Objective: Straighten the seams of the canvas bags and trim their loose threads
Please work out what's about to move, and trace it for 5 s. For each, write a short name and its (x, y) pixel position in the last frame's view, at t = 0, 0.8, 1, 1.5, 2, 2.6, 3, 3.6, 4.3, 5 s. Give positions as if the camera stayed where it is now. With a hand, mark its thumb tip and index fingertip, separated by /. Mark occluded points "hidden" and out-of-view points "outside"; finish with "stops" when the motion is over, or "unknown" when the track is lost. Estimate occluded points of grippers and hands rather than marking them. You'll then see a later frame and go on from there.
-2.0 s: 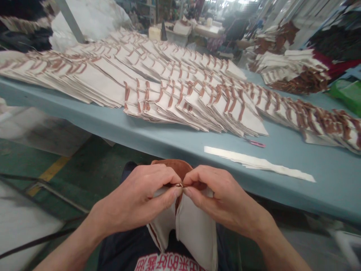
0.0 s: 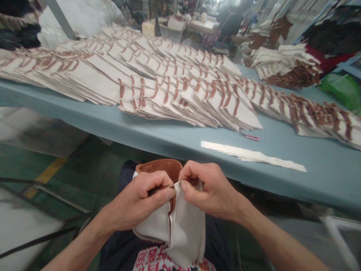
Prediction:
cream canvas bag with brown lining: (174, 214) (172, 216) (170, 217) (167, 214) (168, 217) (169, 221) (168, 219) (167, 216) (163, 224) (165, 223)
left hand: (175, 190)/(168, 205) (174, 192)/(161, 200) (171, 196)/(162, 204) (153, 185)/(150, 197) (159, 185)/(165, 189) (156, 191)/(170, 188) (157, 189)/(154, 199) (168, 191)/(161, 187) (178, 195)/(156, 203) (181, 193)/(166, 200)
right hand: (186, 183)/(185, 190) (175, 193)/(179, 194) (166, 199)/(177, 196) (168, 189)/(174, 192) (172, 188)/(178, 192) (169, 191)/(175, 193) (176, 192)/(171, 200) (181, 188)/(178, 197) (174, 200)/(184, 203) (171, 196)/(190, 201)

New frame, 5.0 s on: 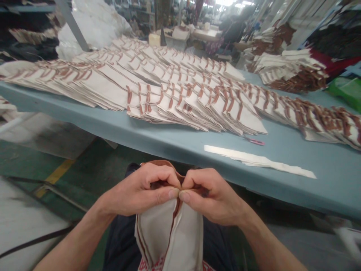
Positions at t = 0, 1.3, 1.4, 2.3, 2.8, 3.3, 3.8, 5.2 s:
cream canvas bag with brown lining: (171, 222) (171, 210) (171, 210) (184, 196) (188, 200) (181, 200) (178, 201) (180, 207)
left hand: (186, 193)/(172, 201) (158, 178)/(144, 194) (152, 176)/(138, 192) (177, 168)/(183, 173) (180, 174)/(181, 186) (178, 181)/(181, 193) (177, 185)/(175, 192) (180, 187)/(176, 197)
right hand: (176, 197)/(194, 203) (190, 174)/(190, 177) (192, 176)/(193, 179) (186, 170)/(196, 174) (184, 178)/(194, 179) (179, 191)/(194, 184) (177, 192)/(192, 189) (184, 186)/(191, 191)

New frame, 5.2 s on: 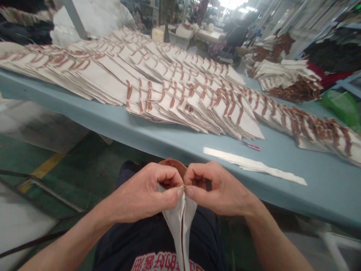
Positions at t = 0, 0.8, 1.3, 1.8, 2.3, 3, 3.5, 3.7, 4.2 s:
cream canvas bag with brown lining: (180, 213) (188, 216) (188, 218) (185, 221) (184, 221) (173, 193) (180, 192) (176, 196) (181, 189)
left hand: (181, 191)/(176, 202) (180, 192)/(180, 198) (184, 191)/(180, 196) (172, 196)/(174, 198) (175, 196)/(164, 205) (177, 175)/(177, 191) (175, 168)/(173, 186) (180, 171)/(177, 189) (184, 176)/(180, 187)
right hand: (185, 190)/(193, 196) (186, 187)/(193, 194) (187, 186)/(191, 191) (184, 189)/(186, 193) (180, 190)/(186, 195) (180, 186)/(176, 188) (196, 197)/(201, 208) (193, 193)/(192, 191) (190, 186)/(187, 193)

